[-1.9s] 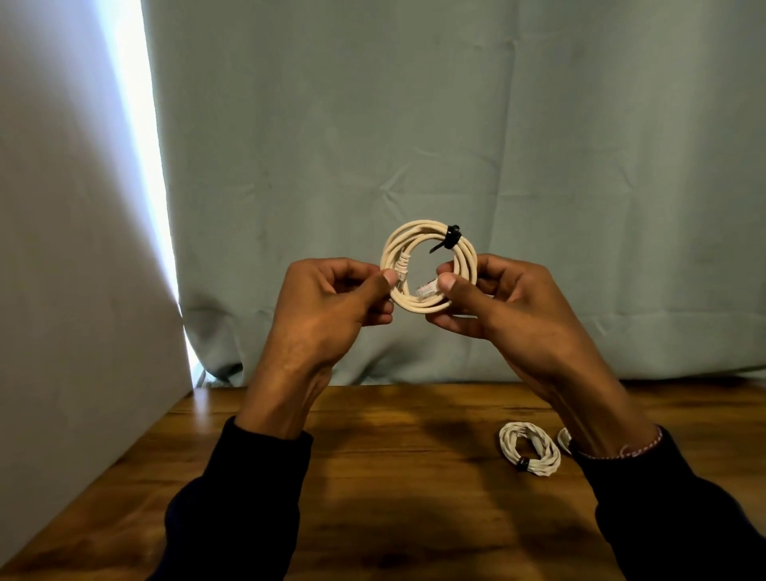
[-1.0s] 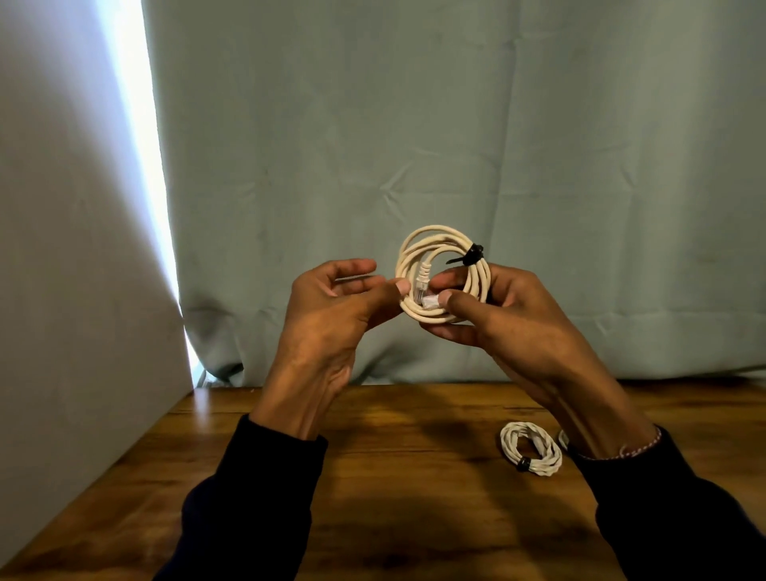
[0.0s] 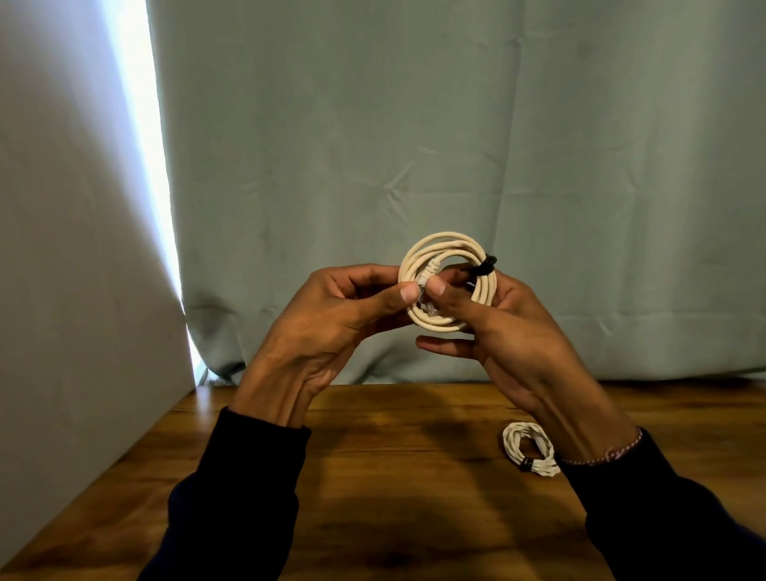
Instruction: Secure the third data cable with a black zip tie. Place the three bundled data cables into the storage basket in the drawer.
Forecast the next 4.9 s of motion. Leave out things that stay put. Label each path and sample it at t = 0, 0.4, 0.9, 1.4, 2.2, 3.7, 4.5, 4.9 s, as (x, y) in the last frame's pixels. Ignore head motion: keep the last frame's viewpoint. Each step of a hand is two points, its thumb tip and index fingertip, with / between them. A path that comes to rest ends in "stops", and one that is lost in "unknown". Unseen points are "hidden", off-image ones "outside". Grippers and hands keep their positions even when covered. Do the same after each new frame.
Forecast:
coiled white ethernet cable: (448, 281) (446, 285) (424, 281) (416, 305) (432, 316) (474, 371) (490, 484) (491, 496)
left hand: (410, 293)/(420, 279) (416, 293)/(427, 292) (381, 291)/(397, 262) (394, 293)/(390, 275) (415, 301)/(411, 282) (452, 372)/(447, 367) (468, 477)/(465, 472) (487, 466)/(470, 457)
right hand: (434, 287)/(426, 278) (433, 274)/(427, 277) (448, 306)/(444, 271) (440, 297)/(451, 266) (435, 300)/(435, 269) (499, 389)/(490, 362) (579, 428)/(574, 425) (627, 438)/(626, 439)

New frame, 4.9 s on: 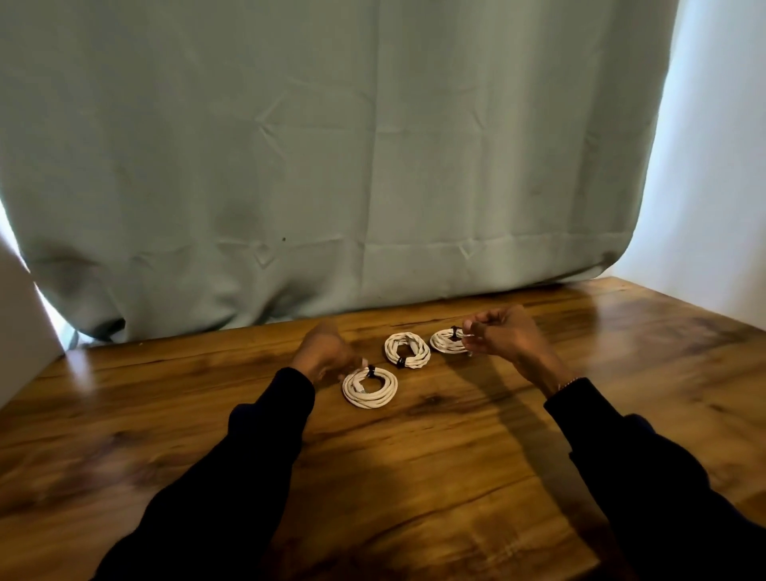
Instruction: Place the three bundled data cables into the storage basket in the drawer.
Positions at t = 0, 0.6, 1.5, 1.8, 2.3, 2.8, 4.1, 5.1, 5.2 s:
twisted white cable coil: (407, 350) (412, 349) (468, 341) (505, 345) (640, 372) outside outside hidden hidden
twisted white cable coil: (451, 340) (453, 341) (524, 332) (564, 341) (720, 385) outside outside hidden hidden
left hand: (369, 367)/(356, 364) (402, 348)/(391, 347) (457, 338)/(450, 335) (495, 342)/(485, 339) (619, 367)/(613, 365) outside outside (558, 410)/(534, 341) (509, 402)/(487, 341)
right hand: (467, 327)/(467, 329) (467, 331)/(478, 347) (544, 342)/(528, 325) (575, 316)/(565, 323) (745, 371)/(729, 383) outside outside (610, 391)/(602, 351) (559, 385)/(549, 347)

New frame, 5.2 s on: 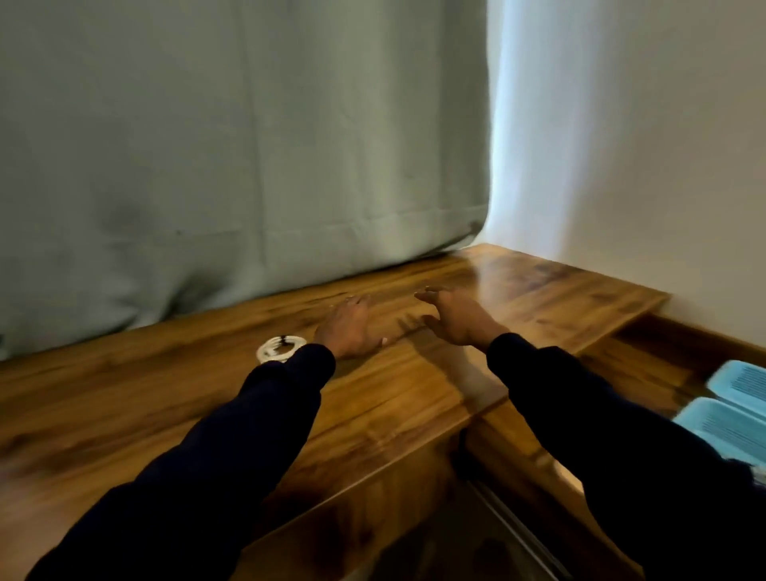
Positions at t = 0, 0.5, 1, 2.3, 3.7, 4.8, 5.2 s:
coiled white ethernet cable: (281, 350) (281, 350) (290, 348) (640, 316) outside outside outside
wooden drawer: (646, 425) (646, 425) (646, 425) (646, 425) (646, 425) (646, 425) (721, 460)
left hand: (389, 337)/(370, 295) (243, 366)/(234, 329) (245, 358)/(247, 324) (592, 340)/(589, 329) (710, 384)/(708, 376) outside outside
right hand: (425, 319)/(418, 294) (282, 337)/(306, 345) (300, 341)/(306, 339) (639, 315)/(652, 324) outside outside outside

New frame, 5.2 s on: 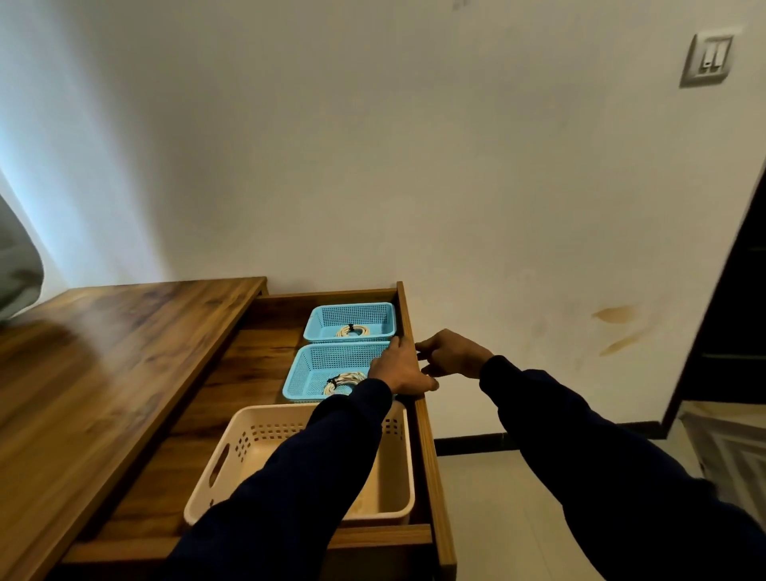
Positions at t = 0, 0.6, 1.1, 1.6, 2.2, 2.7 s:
wooden drawer: (299, 401) (286, 412) (240, 407) (228, 387) (212, 393) (210, 392)
left hand: (439, 388)/(411, 347) (396, 381)/(374, 353) (305, 392)/(285, 350) (239, 399)/(157, 368) (196, 405)/(127, 392) (183, 405)/(129, 393)
right hand: (435, 364)/(418, 351) (404, 362)/(393, 350) (319, 383)/(312, 342) (238, 407)/(194, 332) (193, 406)/(161, 362) (190, 402)/(165, 359)

